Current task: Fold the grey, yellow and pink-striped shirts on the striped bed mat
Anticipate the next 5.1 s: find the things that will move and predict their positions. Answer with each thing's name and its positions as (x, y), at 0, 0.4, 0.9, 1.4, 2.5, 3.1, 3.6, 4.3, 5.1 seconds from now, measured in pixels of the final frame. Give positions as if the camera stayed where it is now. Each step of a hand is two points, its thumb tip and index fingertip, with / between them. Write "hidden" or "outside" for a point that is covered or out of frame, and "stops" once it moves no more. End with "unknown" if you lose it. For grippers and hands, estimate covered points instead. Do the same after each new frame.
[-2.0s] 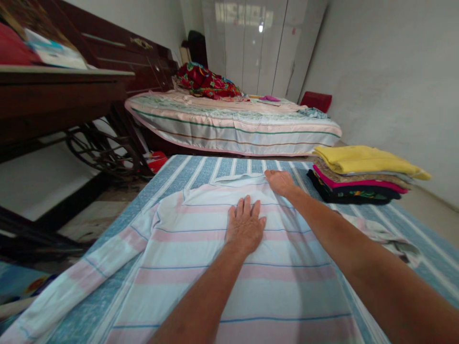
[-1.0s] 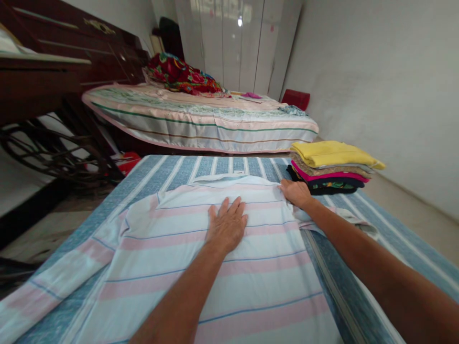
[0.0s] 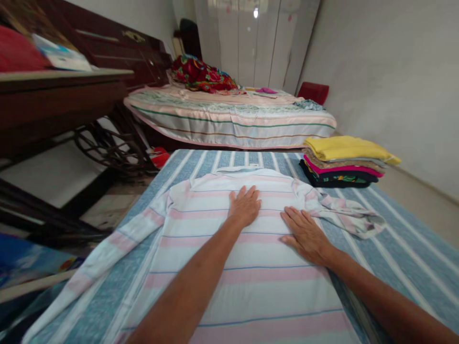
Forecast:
left hand: (258, 201)/(258, 192) (241, 194)/(238, 186) (207, 213)/(201, 202) (213, 251)/(206, 229) outside/(261, 327) outside/(234, 315) (229, 325)/(224, 283) outside outside/(247, 313)
right hand: (281, 234)/(280, 213) (286, 243)/(285, 220) (290, 254)/(291, 228) (294, 309)/(295, 263) unknown

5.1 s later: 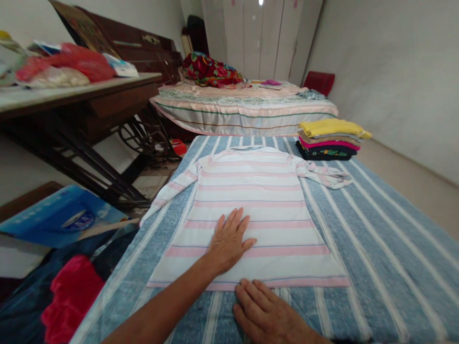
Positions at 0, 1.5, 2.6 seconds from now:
left hand: (255, 241)/(250, 220) (215, 206)/(209, 196) (215, 186)/(208, 177)
right hand: outside/(234, 309) (266, 290)/(265, 242) (276, 234)/(282, 208)

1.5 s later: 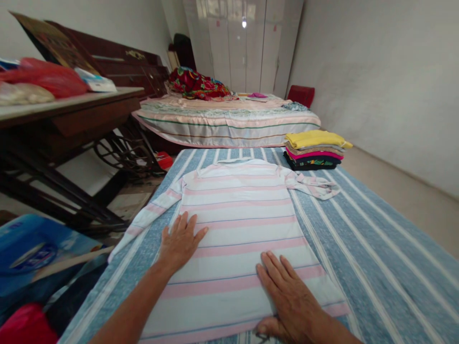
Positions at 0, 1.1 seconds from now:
left hand: (202, 231)/(196, 219) (202, 206)/(194, 197)
right hand: (262, 332)/(258, 270) (270, 257)/(275, 227)

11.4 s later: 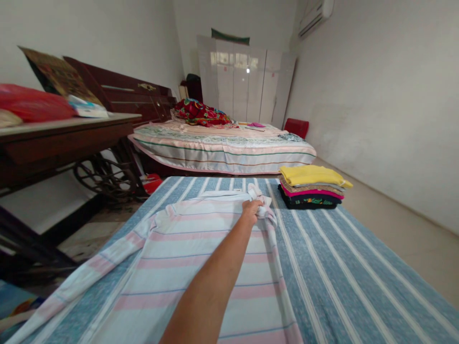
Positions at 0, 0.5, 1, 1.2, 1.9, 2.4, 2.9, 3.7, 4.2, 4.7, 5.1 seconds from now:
white shirt with pink stripes: (208, 263) (201, 268) (202, 285) (203, 293) (203, 292) (202, 284) (200, 262) (198, 251) (198, 252) (199, 253) (196, 283)
left hand: (258, 195)/(258, 197) (226, 198)/(228, 199) (230, 201)/(225, 198) (228, 206)/(223, 202) (229, 206)/(224, 201) (227, 204)/(223, 201) (209, 211)/(205, 207) (248, 198)/(246, 196) (251, 195)/(250, 195) (251, 195)/(253, 189) (248, 194)/(248, 194)

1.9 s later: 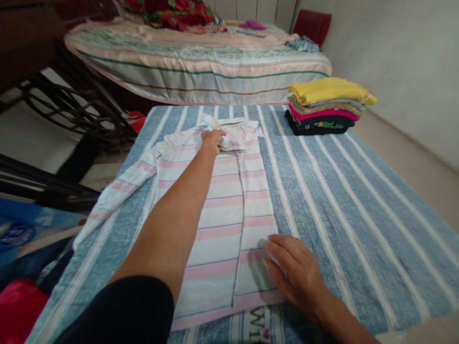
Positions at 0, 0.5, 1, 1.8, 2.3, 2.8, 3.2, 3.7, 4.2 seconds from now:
white shirt with pink stripes: (214, 205) (212, 200) (206, 186) (202, 178) (203, 180) (203, 180) (207, 200) stops
left hand: (226, 134)/(220, 129) (224, 130)/(218, 127) (206, 138)/(200, 134) (246, 125)/(244, 122) (249, 123)/(247, 122) (248, 123)/(250, 116) (246, 121)/(246, 121) (241, 138)/(245, 137) (234, 151)/(239, 148)
right hand: (269, 264)/(262, 250) (255, 261)/(245, 245) (232, 158)/(240, 145) (229, 154)/(239, 143) (229, 153)/(239, 142) (229, 153)/(239, 142) (230, 153)/(240, 143) (231, 155)/(243, 143) (234, 157)/(244, 144)

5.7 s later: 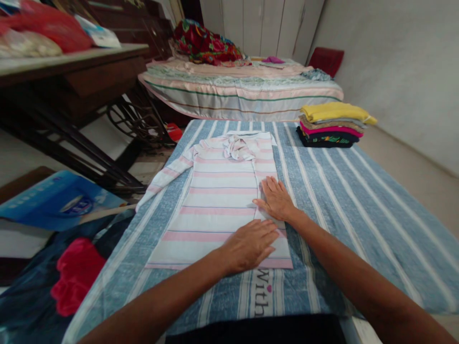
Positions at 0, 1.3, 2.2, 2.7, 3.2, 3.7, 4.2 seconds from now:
left hand: (275, 253)/(280, 238) (264, 236)/(268, 231) (225, 144)/(224, 146) (217, 135)/(217, 132) (200, 136)/(198, 138) (190, 153)/(190, 155) (181, 160)/(185, 164)
right hand: (254, 202)/(263, 183) (246, 186)/(253, 173) unknown

